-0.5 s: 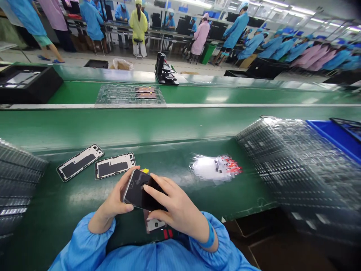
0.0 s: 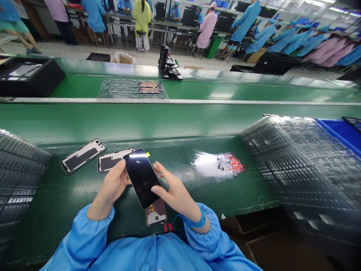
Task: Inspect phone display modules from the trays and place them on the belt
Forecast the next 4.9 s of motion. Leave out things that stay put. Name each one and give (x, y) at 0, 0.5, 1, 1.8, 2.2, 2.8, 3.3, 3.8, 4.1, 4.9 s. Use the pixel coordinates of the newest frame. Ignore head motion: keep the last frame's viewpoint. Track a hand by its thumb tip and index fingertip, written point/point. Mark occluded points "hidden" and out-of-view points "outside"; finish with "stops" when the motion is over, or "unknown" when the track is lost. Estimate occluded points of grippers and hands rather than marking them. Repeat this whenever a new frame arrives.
phone display module with yellow tab: (142, 178) (148, 160) (152, 156) (68, 143) outside stops
phone display module with yellow tab: (155, 212) (155, 212) (155, 212) (152, 201) (151, 193) (153, 196) (153, 197) (145, 175) (142, 172) (167, 185)
clear protective film with red tab: hidden hidden hidden hidden hidden (154, 183) (153, 184) (163, 195) (218, 162) hidden
left hand: (127, 161)/(136, 159) (144, 180)/(145, 181) (148, 178)/(141, 192) unknown
right hand: (151, 189)/(150, 165) (160, 181)/(153, 176) (166, 171)/(155, 173) (152, 189)/(154, 176) (156, 171)/(157, 166) (158, 168)/(158, 170) (153, 185)/(149, 187) (183, 204)/(171, 205) (235, 155)/(232, 157) (175, 166)/(150, 175)

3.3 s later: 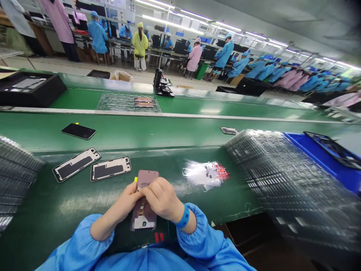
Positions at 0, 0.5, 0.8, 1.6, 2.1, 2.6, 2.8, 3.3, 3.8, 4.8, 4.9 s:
phone display module with yellow tab: (145, 201) (139, 182) (137, 178) (157, 189) (159, 186) (162, 182) (165, 179) (152, 182) (143, 190) stops
black and silver phone frame: (111, 169) (111, 169) (111, 169) (111, 169) (111, 169) (119, 169) (120, 178) (135, 193) (131, 185) stops
clear protective film with red tab: (146, 190) (154, 197) (206, 170) hidden hidden hidden hidden hidden hidden hidden hidden
left hand: (151, 191)/(146, 192) (136, 167)/(136, 168) (127, 167)/(128, 163) (114, 181)/(109, 159) (102, 180)/(100, 159) (113, 176)/(109, 154) (114, 176)/(110, 153) (122, 196)/(130, 166) (137, 204)/(137, 169) (138, 207)/(138, 170) (138, 207)/(137, 170)
right hand: (146, 190)/(142, 193) (172, 204)/(161, 205) (220, 164)/(218, 166) (166, 172)/(143, 181) (168, 170)/(147, 178) (171, 166)/(148, 174) (173, 172)/(158, 164) (151, 206)/(149, 176) (139, 215)/(140, 181) stops

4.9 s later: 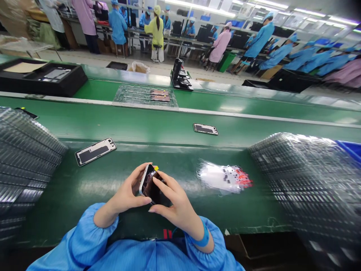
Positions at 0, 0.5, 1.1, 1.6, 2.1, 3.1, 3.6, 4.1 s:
phone display module with yellow tab: (156, 187) (154, 190) (151, 179) (151, 161) (153, 156) (96, 157) stops
left hand: (150, 202)/(151, 164) (148, 206)/(150, 165) (140, 162)/(144, 162) (145, 171)/(149, 177) (150, 179)/(148, 190) (13, 173)/outside outside unknown
right hand: (150, 212)/(153, 178) (148, 213)/(151, 180) (162, 185)/(160, 164) (165, 179)/(156, 176) (167, 173)/(158, 170) unknown

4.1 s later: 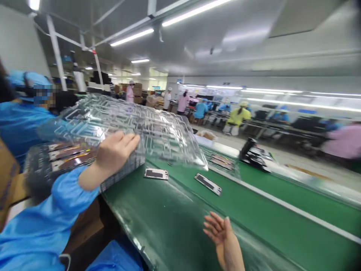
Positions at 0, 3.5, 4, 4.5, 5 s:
phone display module with yellow tab: hidden (120, 138) (171, 170) (188, 212) (185, 215)
left hand: (130, 142)/(137, 140) (128, 133)/(121, 137) (170, 168)/(168, 170) (194, 203)/(197, 205) (194, 208)/(196, 213)

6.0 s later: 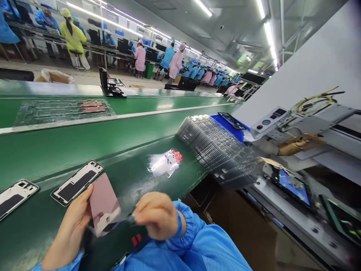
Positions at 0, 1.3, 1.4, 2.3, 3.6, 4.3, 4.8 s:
black and silver phone frame: (77, 183) (80, 185) (72, 189) (94, 222) (89, 208) (87, 210) (85, 214)
phone display module with yellow tab: (104, 203) (130, 183) (131, 181) (111, 199) (106, 211) stops
left hand: (96, 185)/(97, 186) (74, 202)/(64, 189) (67, 200)/(49, 186) (64, 229)/(88, 184) (88, 227)/(95, 185) (92, 227)/(94, 186) (91, 235)/(94, 187)
right hand: (146, 226)/(134, 229) (134, 167)/(115, 180) (136, 166)/(117, 177) (113, 219)/(105, 195) (101, 240)/(99, 201) (98, 242)/(97, 202) (99, 242)/(97, 204)

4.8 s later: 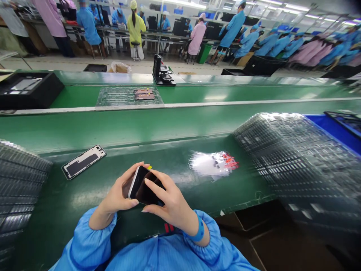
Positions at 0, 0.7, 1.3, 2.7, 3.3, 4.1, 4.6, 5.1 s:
phone display module with yellow tab: (149, 188) (150, 187) (144, 183) (151, 162) (138, 184) (67, 155) stops
left hand: (139, 203)/(143, 164) (135, 201)/(143, 163) (127, 160)/(137, 160) (149, 189)/(145, 201) (116, 167)/(123, 179) (55, 110)/(55, 109) outside outside
right hand: (142, 210)/(145, 180) (142, 212)/(143, 179) (157, 187)/(153, 168) (167, 175)/(156, 175) (161, 189)/(153, 196) (166, 166)/(164, 165) (162, 170)/(159, 168) (159, 175)/(156, 174)

